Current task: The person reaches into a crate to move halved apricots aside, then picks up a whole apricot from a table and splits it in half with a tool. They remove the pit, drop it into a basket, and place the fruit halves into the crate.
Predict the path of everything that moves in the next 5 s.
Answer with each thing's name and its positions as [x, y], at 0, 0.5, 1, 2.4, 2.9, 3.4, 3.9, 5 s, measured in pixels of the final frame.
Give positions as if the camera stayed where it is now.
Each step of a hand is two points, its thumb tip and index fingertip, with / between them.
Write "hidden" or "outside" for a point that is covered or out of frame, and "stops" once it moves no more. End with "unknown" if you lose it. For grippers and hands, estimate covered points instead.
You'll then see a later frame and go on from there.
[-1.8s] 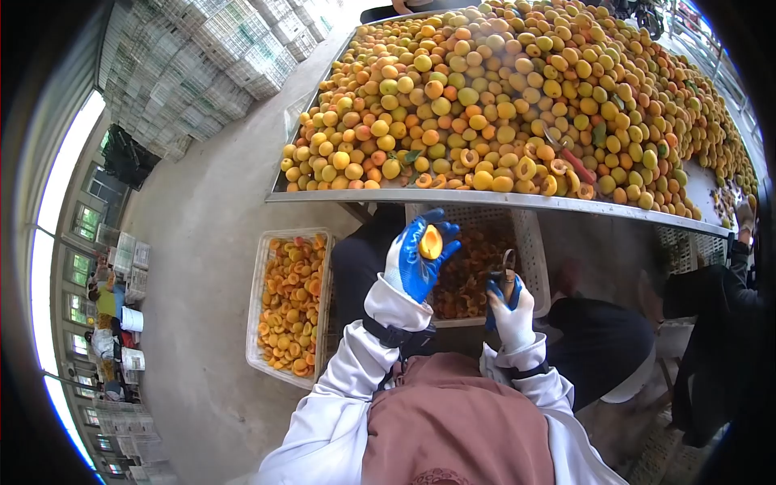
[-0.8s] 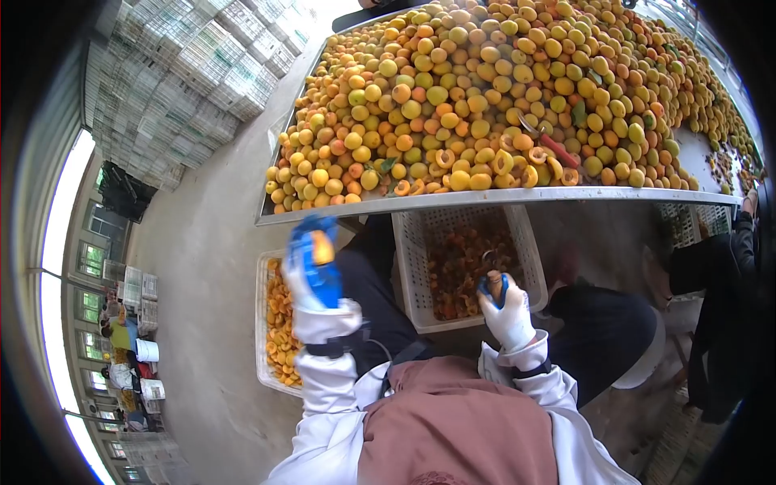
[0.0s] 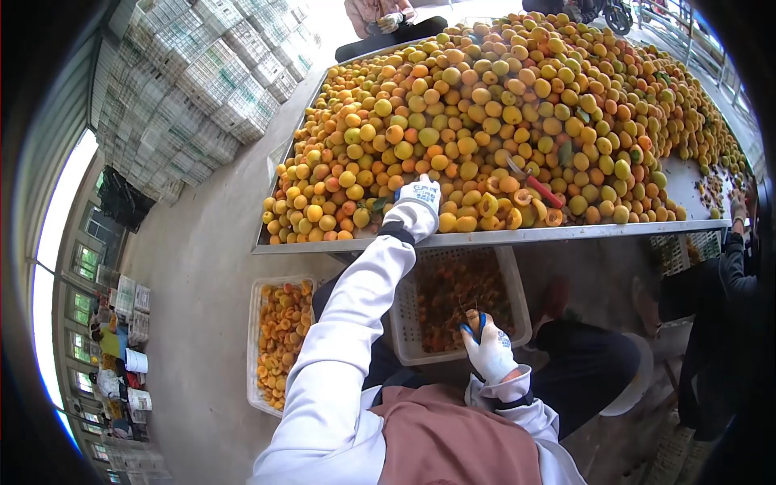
wooden-handled pitting knife: [473, 316] [463, 321] [470, 318] [467, 323] [468, 329] [470, 324] [468, 335] [482, 310]
apricot half: hidden hidden [428, 256] [459, 306] [459, 309] [466, 306] [464, 314] [466, 302]
left hand: [427, 213]/[432, 190] [430, 211]/[433, 190] [424, 260]/[433, 253] [443, 285]/[471, 297] [451, 286]/[469, 301] [455, 279]/[478, 300] [468, 290]/[473, 307] [458, 288]/[479, 284]
right hand: [464, 331]/[475, 317] [457, 336]/[466, 320] [460, 332]/[468, 317] [462, 334]/[460, 333] [465, 338]/[461, 347] [464, 335]/[462, 328] [468, 342]/[458, 341] [467, 323]/[473, 306]

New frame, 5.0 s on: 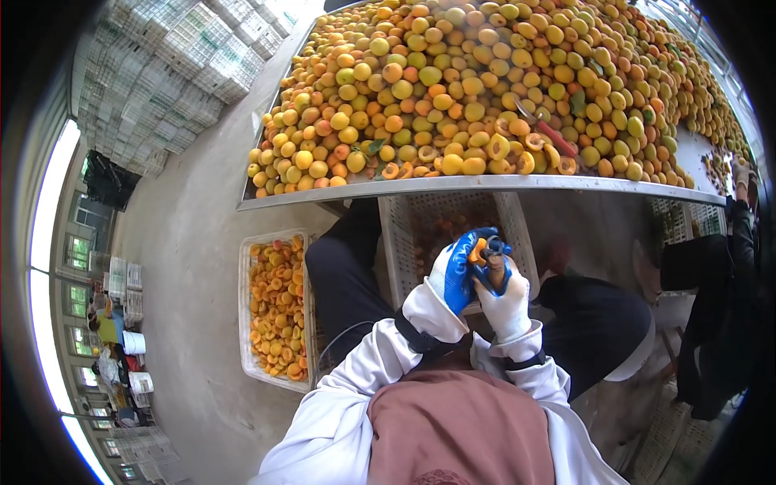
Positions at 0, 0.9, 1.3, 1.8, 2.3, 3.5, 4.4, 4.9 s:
wooden-handled pitting knife: [495, 261] [490, 279] [488, 271] [491, 269] [478, 273] [486, 288] [510, 259] [500, 267]
apricot half: [390, 171] [390, 171] [390, 171] [416, 197] [447, 229] [480, 265] [495, 259] [319, 234]
left hand: [469, 235]/[492, 232] [268, 251]/[266, 245] [363, 170]/[356, 162] [392, 168]/[387, 158] [443, 224]/[453, 215] [477, 235]/[491, 259] [485, 248]/[505, 246] [316, 236]/[319, 218]
right hand: [479, 276]/[486, 256] [476, 292]/[485, 283] [472, 287]/[479, 278] [476, 284]/[482, 276] [468, 291]/[469, 282] [482, 293]/[481, 307] [493, 269]/[501, 258] [487, 279]/[496, 269]

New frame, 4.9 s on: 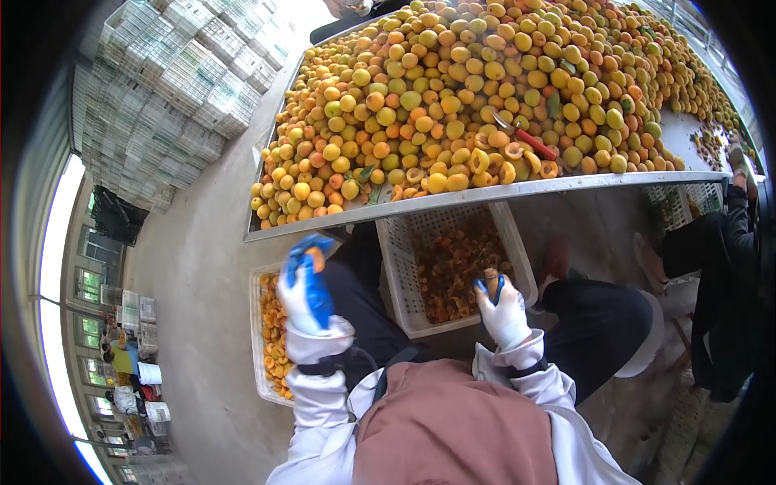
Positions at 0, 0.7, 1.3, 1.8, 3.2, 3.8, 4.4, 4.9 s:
wooden-handled pitting knife: [491, 275] [480, 281] [471, 283] [496, 266] [469, 293] [469, 301] [466, 331] [470, 291]
apricot half: hidden hidden [409, 217] [479, 262] [464, 271] [457, 278] [453, 301] [459, 272]
left hand: [312, 260]/[315, 243] [445, 188]/[440, 167] [389, 207]/[416, 195] [463, 253]/[483, 244] [445, 243]/[475, 267] [437, 237]/[465, 275] [470, 251]/[457, 299] [440, 239]/[471, 251]
right hand: [479, 288]/[488, 278] [470, 296]/[479, 286] [462, 301]/[465, 285] [481, 280]/[484, 277] [466, 304]/[460, 309] [463, 311]/[464, 324] [469, 344]/[454, 323] [465, 308]/[459, 306]

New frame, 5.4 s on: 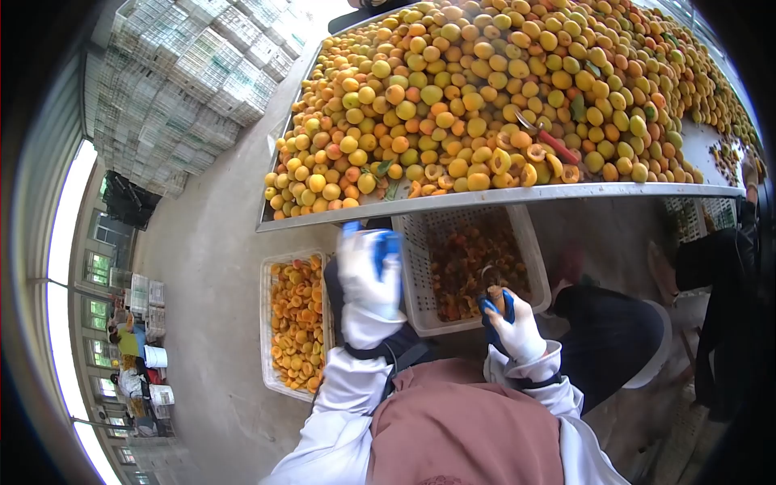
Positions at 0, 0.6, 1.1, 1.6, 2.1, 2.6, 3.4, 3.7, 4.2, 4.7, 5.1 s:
wooden-handled pitting knife: [493, 291] [481, 293] [484, 296] [487, 290] [492, 284] [490, 294] [486, 314] [492, 298] [488, 311] [498, 288] [486, 294]
apricot half: hidden hidden hidden [449, 224] [489, 266] [483, 277] [479, 289] [475, 275] [480, 285] hidden hidden
left hand: [387, 248]/[382, 240] [405, 190]/[410, 171] [410, 193]/[403, 183] [434, 217]/[448, 210] [475, 254]/[494, 255] [473, 246]/[498, 266] [483, 252]/[495, 282] [471, 243]/[496, 264] [478, 248]/[505, 267] [438, 247]/[451, 239] [333, 248]/[320, 229]
right hand: [483, 310]/[485, 298] [475, 310]/[481, 297] [478, 310]/[483, 298] [477, 308]/[480, 296] [487, 299]/[482, 296] [482, 305]/[476, 304] [486, 325]/[476, 309] [485, 318]/[479, 312] [482, 330]/[478, 326] [489, 305]/[488, 299] [478, 310]/[482, 299]

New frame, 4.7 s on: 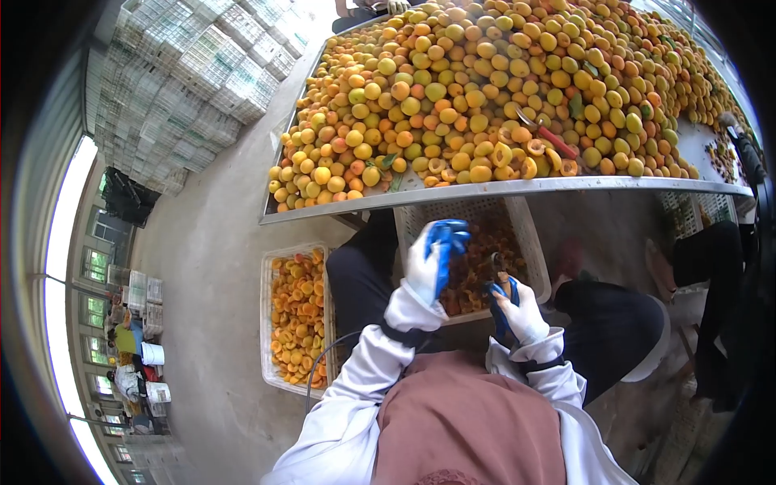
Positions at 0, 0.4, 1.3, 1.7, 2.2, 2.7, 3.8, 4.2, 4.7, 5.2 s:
wooden-handled pitting knife: [501, 275] [489, 281] [498, 280] [491, 280] [499, 272] [500, 276] [495, 283] [494, 286] [485, 294] [493, 284]
apricot half: hidden hidden hidden [471, 230] [497, 249] [497, 255] [491, 259] [489, 261] [485, 251] hidden
left hand: [443, 233]/[455, 226] [340, 235]/[327, 216] [441, 159]/[435, 143] [472, 230]/[477, 226] [484, 243]/[499, 241] [487, 248]/[498, 246] [487, 239]/[499, 253] [485, 241]/[501, 254] [480, 232]/[501, 234] [309, 239]/[306, 229]
right hand: [491, 292]/[491, 287] [482, 297]/[485, 286] [488, 294]/[492, 284] [483, 294]/[485, 284] [491, 286]/[488, 281] [490, 286]/[484, 290] [489, 288]/[483, 286] [490, 296]/[481, 285] [484, 306]/[480, 318] [485, 295]/[492, 289]

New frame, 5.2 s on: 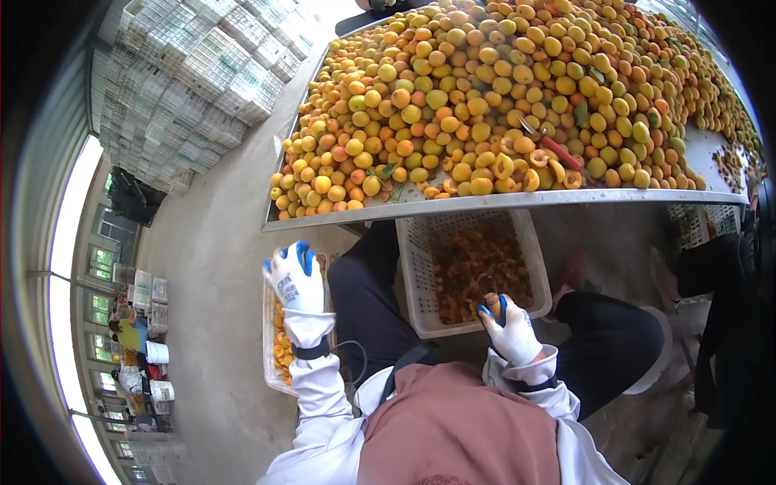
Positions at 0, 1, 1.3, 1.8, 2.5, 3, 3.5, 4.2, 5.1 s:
wooden-handled pitting knife: [491, 299] [491, 297] [484, 299] [491, 298] [493, 298] [485, 302] [480, 319] [505, 291] [491, 297]
apricot half: hidden [427, 189] [460, 256] [484, 276] [483, 276] [478, 285] [473, 296] hidden hidden
left hand: [307, 252]/[304, 242] [428, 193]/[435, 180] [459, 264]/[466, 246] [482, 289]/[488, 269] [477, 286]/[485, 271] [463, 257]/[492, 278] [471, 256]/[485, 291] [326, 260]/[327, 256] [448, 192]/[444, 173]
right hand: [482, 311]/[490, 305] [480, 309]/[487, 301] [477, 312]/[477, 303] [483, 309]/[477, 306] [494, 302]/[489, 322] [482, 306]/[476, 321] [481, 324]/[474, 311] [495, 306]/[490, 311] [482, 309]/[479, 305]

